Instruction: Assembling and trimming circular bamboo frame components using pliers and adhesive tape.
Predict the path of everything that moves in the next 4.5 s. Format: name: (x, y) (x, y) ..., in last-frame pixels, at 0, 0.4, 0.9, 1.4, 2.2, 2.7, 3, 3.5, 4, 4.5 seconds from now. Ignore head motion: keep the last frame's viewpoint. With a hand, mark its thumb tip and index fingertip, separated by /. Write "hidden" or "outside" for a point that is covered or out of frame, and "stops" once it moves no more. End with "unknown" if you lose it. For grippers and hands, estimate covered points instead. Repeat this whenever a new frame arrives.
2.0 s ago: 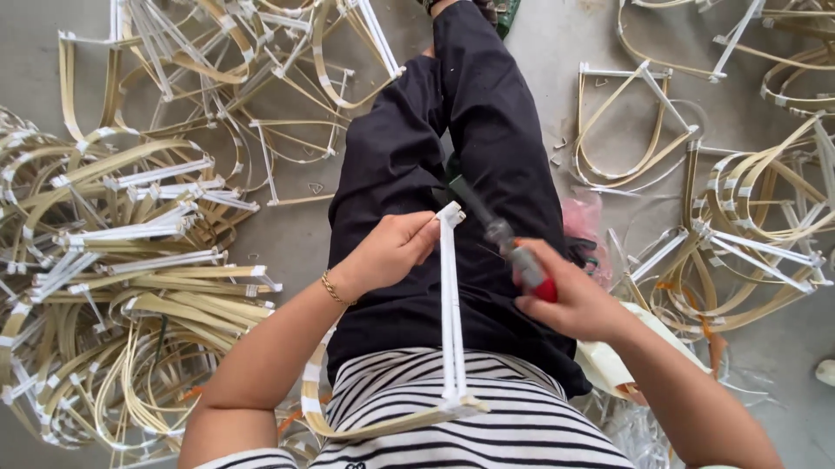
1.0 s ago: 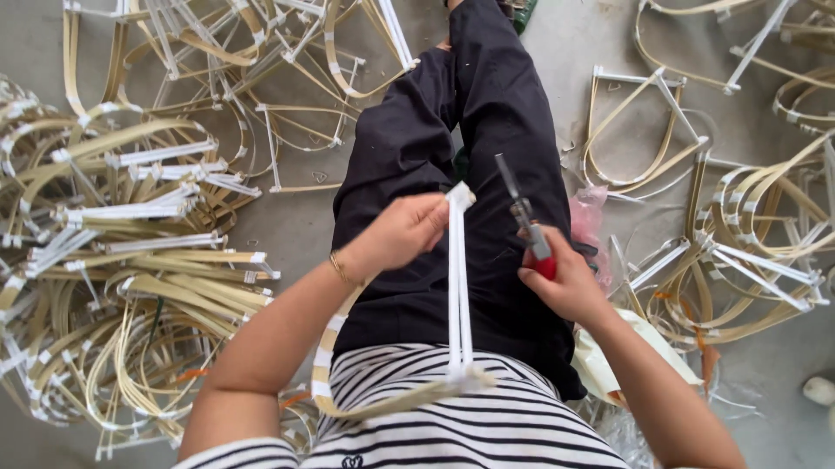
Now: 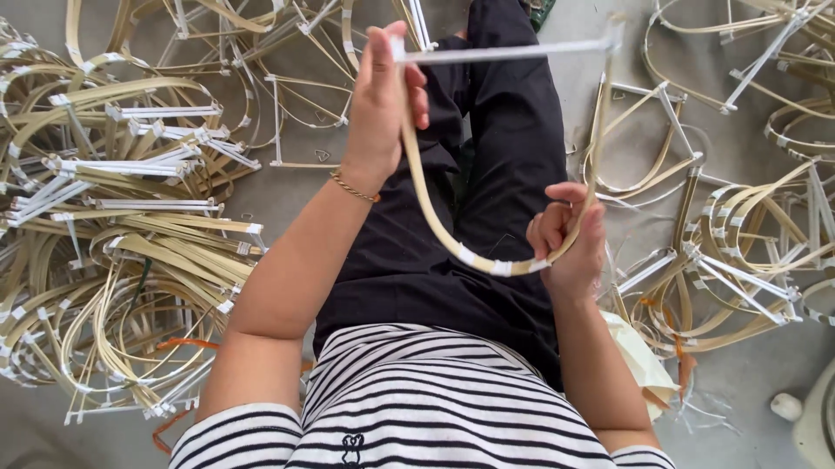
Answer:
U-shaped bamboo frame with white crossbar: (502, 150) (491, 182) hidden hidden hidden hidden hidden hidden hidden hidden
U-shaped bamboo frame with white crossbar: (647, 143) (647, 143) (647, 143) (647, 143) (646, 146) (646, 152) (635, 134) (580, 138) (517, 194) (477, 189)
left hand: (369, 31)/(406, 25) (417, 98)/(435, 123) outside (428, 137)/(416, 97) (430, 134)/(420, 97) (435, 134)/(428, 107) (518, 188)/(527, 200) (454, 145)/(448, 99) (488, 257)/(503, 209) (460, 169)/(469, 133)
right hand: (606, 211)/(553, 192) (559, 198)/(530, 194) (597, 176)/(602, 158) (563, 177)/(569, 175) (554, 185)/(565, 177) (685, 166)/(720, 142) (647, 248)/(676, 196) (567, 228)/(576, 204) (625, 215)/(587, 210) (539, 183)/(545, 148)

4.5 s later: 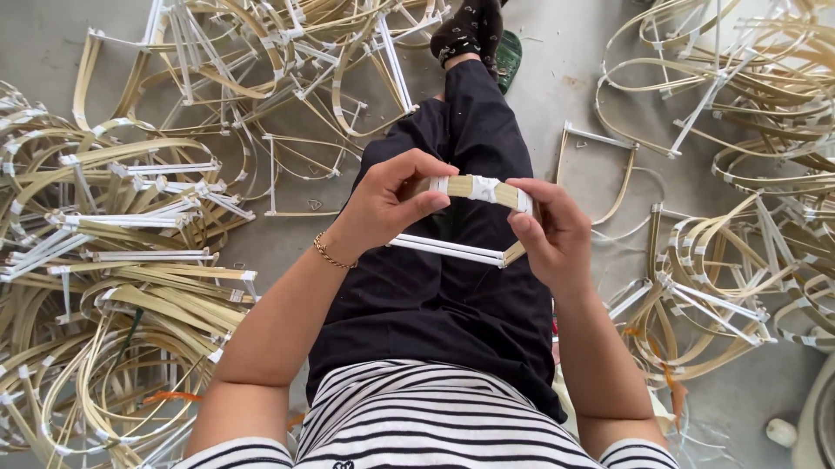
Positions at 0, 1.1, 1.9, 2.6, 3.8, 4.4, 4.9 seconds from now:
red-handled cutting pliers: hidden hidden hidden hidden (546, 294) (593, 281) (513, 308)
U-shaped bamboo frame with white crossbar: (463, 221) (453, 205) (494, 233) (490, 242) (393, 265) (416, 343) (427, 360)
left hand: (447, 201)/(453, 172) (425, 173)/(423, 164) (427, 196)/(422, 155) (430, 186)/(440, 183) (452, 218)/(455, 222) (484, 255)/(496, 252) (487, 263)/(498, 254)
right hand: (514, 212)/(517, 183) (518, 204)/(509, 182) (611, 219)/(569, 215) (530, 295)/(531, 240) (547, 324)/(566, 288) (573, 321)/(575, 308) (518, 350)/(518, 325)

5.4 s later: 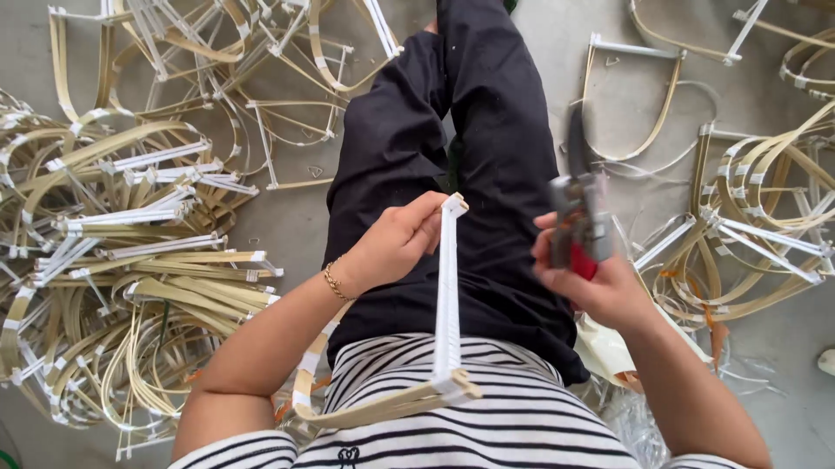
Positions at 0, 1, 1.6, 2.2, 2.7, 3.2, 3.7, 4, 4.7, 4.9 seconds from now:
red-handled cutting pliers: (579, 215) (494, 249) (583, 230) (556, 220) hidden hidden hidden hidden hidden hidden
U-shaped bamboo frame with white crossbar: (630, 99) (630, 99) (630, 99) (636, 78) (621, 24) (545, 73) (541, 82) (487, 153) (443, 183) (451, 181)
left hand: (445, 217)/(459, 209) (438, 227)/(452, 217) (336, 52)/(307, 24) (411, 150)/(402, 114) (499, 132)/(495, 114) (416, 137)/(394, 82) (437, 148)/(399, 85) (444, 213)/(443, 175) (448, 162)/(445, 126) (438, 162)/(435, 138)
right hand: (548, 276)/(544, 223) (507, 277)/(503, 234) (583, 257)/(610, 234) (559, 145)/(573, 130) (635, 136)/(645, 80) (567, 151)/(572, 120) (568, 157)/(599, 111) (589, 163)/(575, 126) (503, 150)/(508, 122) (507, 151)/(509, 128)

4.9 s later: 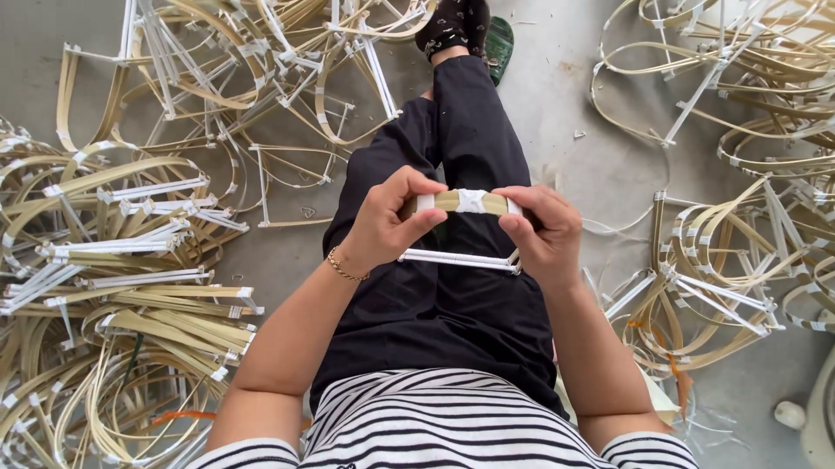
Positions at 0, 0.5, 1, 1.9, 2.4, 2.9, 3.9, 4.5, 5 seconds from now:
U-shaped bamboo frame with white crossbar: (463, 229) (473, 196) (480, 236) (468, 198) (468, 224) (457, 232) (456, 246) (459, 205) (470, 199)
left hand: (441, 217)/(439, 196) (439, 214)/(455, 207) (472, 223)/(474, 185) (474, 318)/(454, 293) (403, 196)/(397, 168) (389, 191)/(365, 153) (374, 181)/(376, 143) (322, 142)/(359, 132) (360, 137)/(379, 146)
right hand: (501, 212)/(502, 194) (580, 168)/(590, 144) (516, 227)/(515, 195) (578, 186)/(531, 174) (543, 227)/(537, 201) (525, 231)/(530, 203) (519, 273)/(535, 235) (527, 273)/(520, 234) (545, 248)/(526, 229)

